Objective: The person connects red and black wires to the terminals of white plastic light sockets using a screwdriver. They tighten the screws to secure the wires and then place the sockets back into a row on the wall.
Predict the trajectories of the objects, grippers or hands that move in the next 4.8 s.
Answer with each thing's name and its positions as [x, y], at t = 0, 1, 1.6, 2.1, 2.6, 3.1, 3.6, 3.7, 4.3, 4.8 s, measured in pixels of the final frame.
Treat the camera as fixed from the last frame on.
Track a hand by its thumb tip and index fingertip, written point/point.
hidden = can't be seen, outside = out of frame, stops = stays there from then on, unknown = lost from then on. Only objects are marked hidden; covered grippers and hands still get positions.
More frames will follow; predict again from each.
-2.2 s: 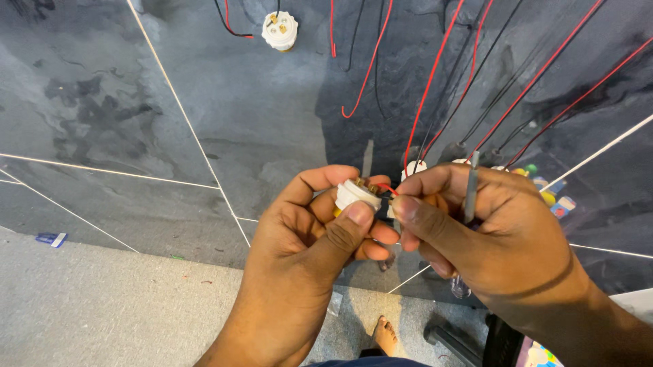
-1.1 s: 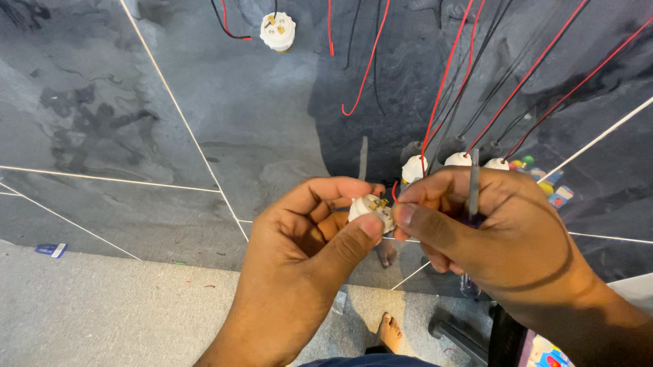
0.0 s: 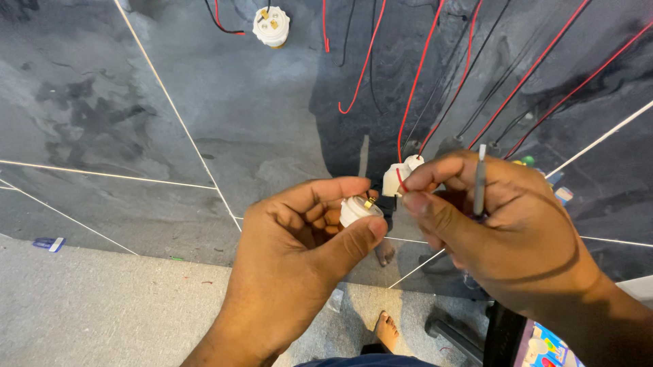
white socket base with brass collar: [358, 211] [354, 211] [351, 212] [364, 221] [380, 237] [375, 227] [393, 241] [393, 240] [394, 245] [393, 248]
tester screwdriver: [479, 201] [456, 214] [452, 213] [458, 215] [474, 206] [450, 245] [454, 248] [454, 247] [449, 249] [449, 256]
red and black wire pair: [415, 87] [425, 87] [425, 88] [434, 86] [435, 86] [392, 90] [404, 99] [412, 100] [403, 96] [409, 95]
left hand: [376, 225]/[378, 192] [377, 222]/[380, 192] [372, 223]/[376, 193] [388, 234]/[362, 184] [375, 225]/[383, 218] [355, 219]/[366, 214] [369, 234]/[383, 234] [370, 236]/[379, 229] [375, 224]/[391, 225] [372, 222]/[381, 235]
right hand: [416, 201]/[412, 196] [399, 215]/[393, 227] [404, 209]/[395, 220] [393, 216]/[394, 209] [397, 231]/[407, 220] [385, 258]/[383, 228] [391, 261]/[383, 231] [391, 259]/[382, 230] [391, 268]/[386, 232] [388, 273]/[383, 252]

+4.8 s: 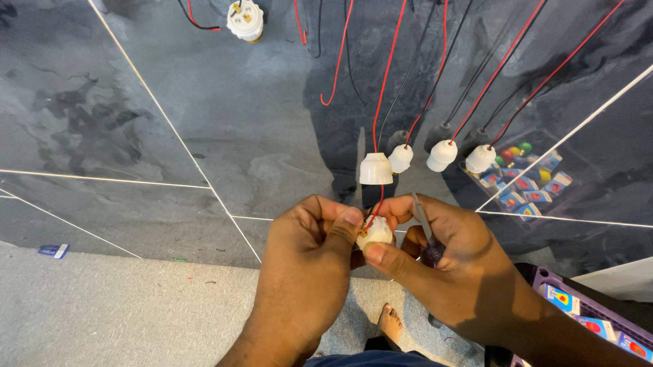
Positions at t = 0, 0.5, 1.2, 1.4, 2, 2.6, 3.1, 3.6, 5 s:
white socket base with brass collar: [377, 232] [386, 224] [382, 229] [381, 228] [382, 209] [388, 208] [389, 208] [399, 221] [439, 244]
white ribbed socket cap: [375, 169] [375, 169] [375, 169] [375, 169] [375, 169] [375, 169] [375, 169] [377, 165] [438, 219]
tester screwdriver: [431, 238] [439, 226] [432, 234] [430, 233] [437, 227] [437, 221] [442, 270] [451, 278] [473, 307]
red and black wire pair: [385, 82] [376, 81] [380, 79] [377, 78] [383, 82] [377, 81] [366, 81] [380, 83] [388, 96]
left hand: [355, 207]/[365, 220] [361, 199]/[377, 217] [362, 215]/[369, 228] [358, 210]/[368, 224] [345, 195]/[357, 198] [360, 211]/[373, 224] [363, 212]/[373, 217] [347, 158]/[361, 166] [432, 226]/[427, 204]
right hand: [373, 257]/[368, 237] [385, 250]/[384, 218] [375, 254]/[377, 225] [374, 253]/[372, 224] [383, 221]/[379, 205] [391, 221]/[384, 207] [403, 206]/[387, 196] [415, 216]/[391, 208] [459, 220]/[434, 254]

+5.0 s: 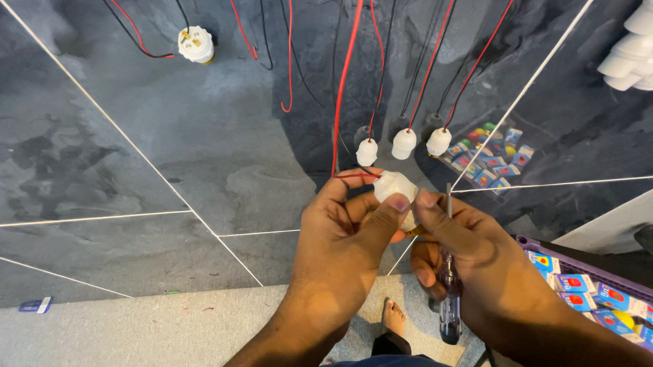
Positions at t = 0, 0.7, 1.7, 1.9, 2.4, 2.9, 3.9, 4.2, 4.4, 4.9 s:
white socket base with brass collar: [409, 218] [435, 219] [521, 218] [521, 222] [490, 220] [432, 223] [369, 234] [383, 240] [363, 200] [311, 180]
white ribbed socket cap: [394, 189] [407, 200] [502, 201] [511, 207] [478, 205] [403, 206] [336, 226] [359, 220] [355, 190] [299, 168]
tester screwdriver: [449, 270] [477, 253] [535, 271] [547, 275] [515, 274] [459, 219] [372, 349] [378, 343] [417, 302] [521, 360]
red and black wire pair: [341, 92] [282, 87] outside outside [648, 6] [399, 28] [331, 111] [418, 98] [418, 80] [382, 128]
left hand: [398, 201]/[392, 183] [415, 216]/[401, 173] [492, 226]/[481, 181] [491, 207]/[473, 186] [466, 206]/[453, 180] [408, 217]/[402, 217] [360, 241]/[359, 231] [375, 238]/[364, 232] [374, 195]/[364, 184] [341, 188]/[324, 175]
right hand: [424, 194]/[409, 230] [427, 231]/[426, 223] [517, 192]/[483, 267] [519, 187]/[483, 276] [493, 201]/[472, 253] [440, 227]/[423, 225] [412, 213]/[376, 254] [397, 211]/[372, 264] [419, 228]/[406, 262] [518, 325]/[500, 325]

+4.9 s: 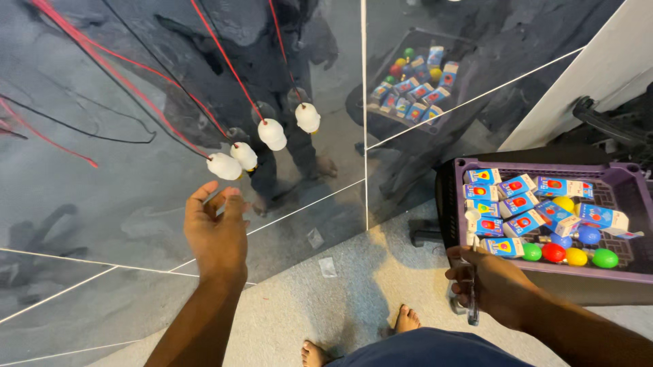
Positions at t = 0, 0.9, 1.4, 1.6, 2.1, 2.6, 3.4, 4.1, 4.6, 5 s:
tester screwdriver: [473, 285] [499, 258] [488, 249] [489, 245] [477, 242] [448, 236] [364, 226] [343, 337] outside [251, 311]
white cylindrical socket body: [471, 236] [471, 236] [468, 239] [467, 240] [464, 243] [427, 222] [356, 251] outside outside [204, 350]
white round socket cap: hidden hidden hidden hidden [465, 234] [404, 210] [325, 257] outside outside outside
left hand: [238, 195]/[221, 187] [291, 337]/[280, 326] [294, 317]/[287, 307] [310, 293]/[304, 284] [374, 239]/[372, 233] [415, 220]/[410, 197] [303, 225]/[341, 271] outside outside outside/[173, 345]
right hand: [464, 255]/[451, 259] [487, 265]/[489, 262] [484, 264]/[488, 261] [487, 260]/[491, 261] [463, 242]/[474, 252] [422, 204]/[424, 234] [346, 260]/[336, 249] outside/[296, 318] outside/[231, 343] [213, 338]/[231, 306]

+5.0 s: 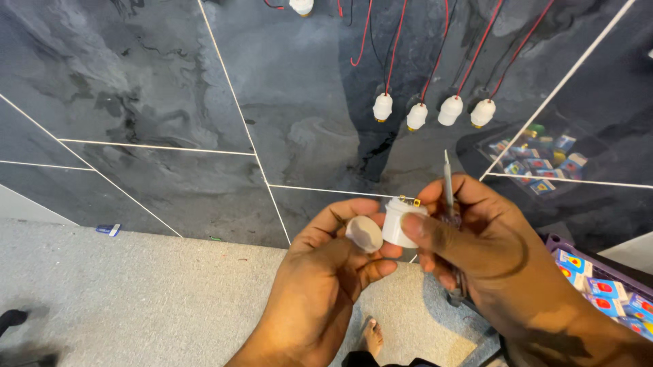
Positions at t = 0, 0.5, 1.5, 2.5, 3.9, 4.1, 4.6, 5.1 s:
tester screwdriver: [450, 214] [414, 146] [410, 103] [412, 97] [412, 107] stops
white cylindrical socket body: [402, 221] [381, 162] [329, 107] [336, 96] [339, 105] stops
white round socket cap: [364, 233] [352, 176] [310, 125] [314, 112] [317, 121] stops
red and black wire pair: [365, 36] [365, 36] [408, 69] [432, 41] [435, 47] stops
left hand: [361, 244]/[374, 208] [401, 183]/[379, 153] [341, 108]/[349, 107] [351, 107]/[356, 88] [355, 114]/[357, 98] [355, 117]/[359, 101] stops
right hand: [414, 216]/[420, 207] [377, 164]/[390, 157] [384, 99]/[379, 118] [378, 103]/[387, 109] [377, 114]/[388, 112] stops

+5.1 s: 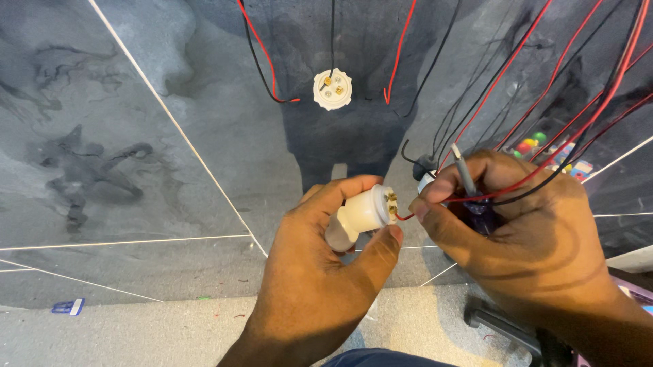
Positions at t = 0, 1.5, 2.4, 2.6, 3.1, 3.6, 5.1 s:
tester screwdriver: [476, 204] [481, 214] [476, 187] [472, 195] [472, 189] [463, 197] [415, 212]
white cylindrical socket body: [368, 209] [382, 227] [398, 223] [386, 220] [391, 220] [387, 223] [370, 248]
white round socket cap: [339, 236] [347, 257] [358, 252] [351, 251] [353, 249] [353, 250] hidden
red and black wire pair: [551, 160] [552, 192] [544, 160] [552, 186] [546, 157] [551, 175] [496, 137]
left hand: [398, 231]/[389, 195] [410, 240]/[391, 206] [421, 240]/[400, 207] [415, 235]/[400, 201] [415, 238]/[395, 204] [418, 241]/[412, 197] [389, 278]/[364, 167]
right hand: [423, 209]/[440, 207] [422, 209]/[444, 219] [439, 212]/[436, 212] [431, 219]/[432, 219] [432, 217]/[433, 217] [420, 226]/[419, 221] [401, 241]/[402, 232]

